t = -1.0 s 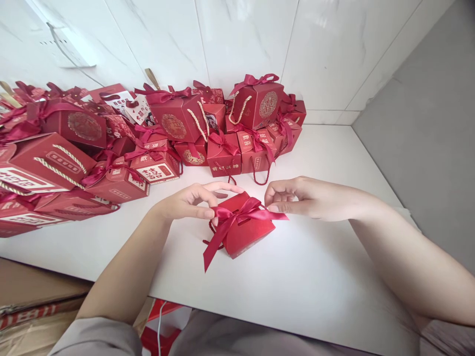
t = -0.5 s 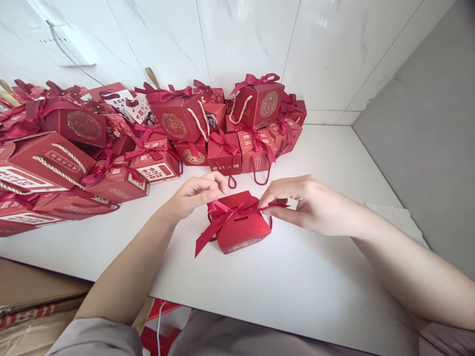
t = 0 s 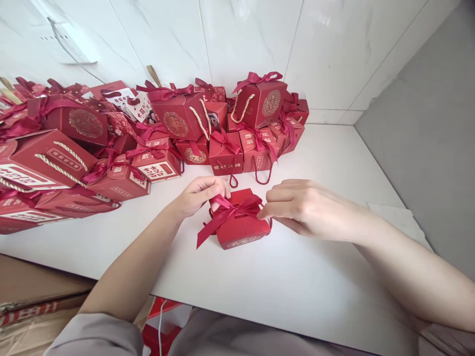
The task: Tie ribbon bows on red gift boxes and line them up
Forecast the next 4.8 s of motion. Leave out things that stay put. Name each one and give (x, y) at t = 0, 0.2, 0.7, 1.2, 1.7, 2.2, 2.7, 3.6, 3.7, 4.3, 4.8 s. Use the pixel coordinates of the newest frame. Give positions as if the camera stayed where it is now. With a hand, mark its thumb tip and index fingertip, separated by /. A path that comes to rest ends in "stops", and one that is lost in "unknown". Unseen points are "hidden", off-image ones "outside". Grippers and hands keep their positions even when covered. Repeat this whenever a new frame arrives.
left hand: (222, 187)/(217, 202) (223, 193)/(218, 200) (222, 201)/(225, 192) (225, 199)/(224, 194) (225, 196)/(224, 193) (225, 203)/(227, 197) (225, 208)/(224, 204) (225, 217)/(228, 208) (225, 218)/(228, 211) (231, 206)/(228, 203) (228, 210)/(230, 204)
right hand: (272, 211)/(268, 223) (274, 212)/(272, 226) (269, 219)/(269, 221) (248, 220)/(253, 220) (255, 212)/(253, 220) (249, 223)/(254, 221) (252, 217)/(249, 219) (266, 229)/(271, 221) (268, 219)/(272, 221) (278, 221)/(286, 234) (269, 192)/(278, 203)

